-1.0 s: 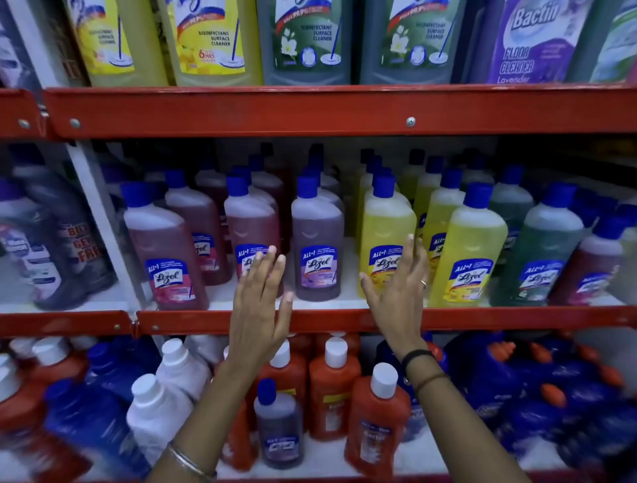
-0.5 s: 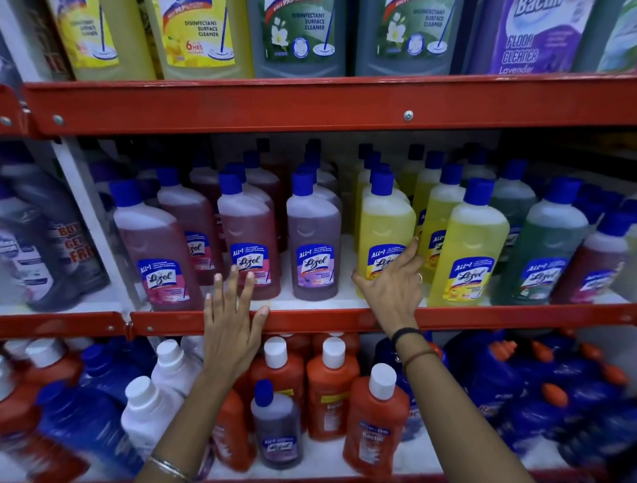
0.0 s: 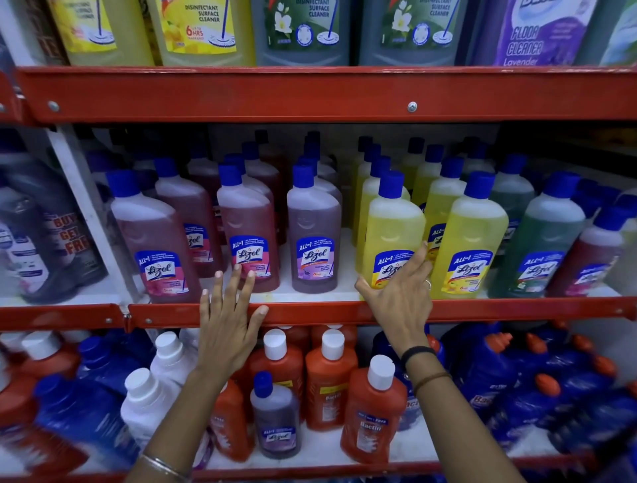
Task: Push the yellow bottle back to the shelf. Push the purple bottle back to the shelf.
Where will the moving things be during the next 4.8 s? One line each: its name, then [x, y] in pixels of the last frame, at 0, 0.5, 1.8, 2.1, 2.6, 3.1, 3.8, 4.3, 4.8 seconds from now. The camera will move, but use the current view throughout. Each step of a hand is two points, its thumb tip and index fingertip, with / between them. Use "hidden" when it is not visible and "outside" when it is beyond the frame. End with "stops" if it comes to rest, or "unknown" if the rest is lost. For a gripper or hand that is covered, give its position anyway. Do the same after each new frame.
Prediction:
pink Lizol bottle: [248, 232] [248, 232] [248, 232] [254, 227] [249, 234] [240, 241] [234, 242] stops
left hand: [263, 303]/[250, 271] [255, 313]/[240, 279] [211, 335]/[199, 296] [218, 337]/[206, 297] [220, 337]/[206, 295] [222, 327]/[200, 285] [229, 298]/[211, 258] [303, 299]/[281, 257] [300, 295]/[290, 262]
right hand: [357, 276]/[425, 245] [320, 293]/[355, 267] [248, 291]/[285, 263] [223, 266]/[283, 235] [219, 274]/[279, 240] [210, 278]/[273, 250] [254, 273]/[259, 263] [336, 272]/[340, 258] [350, 270]/[337, 261]

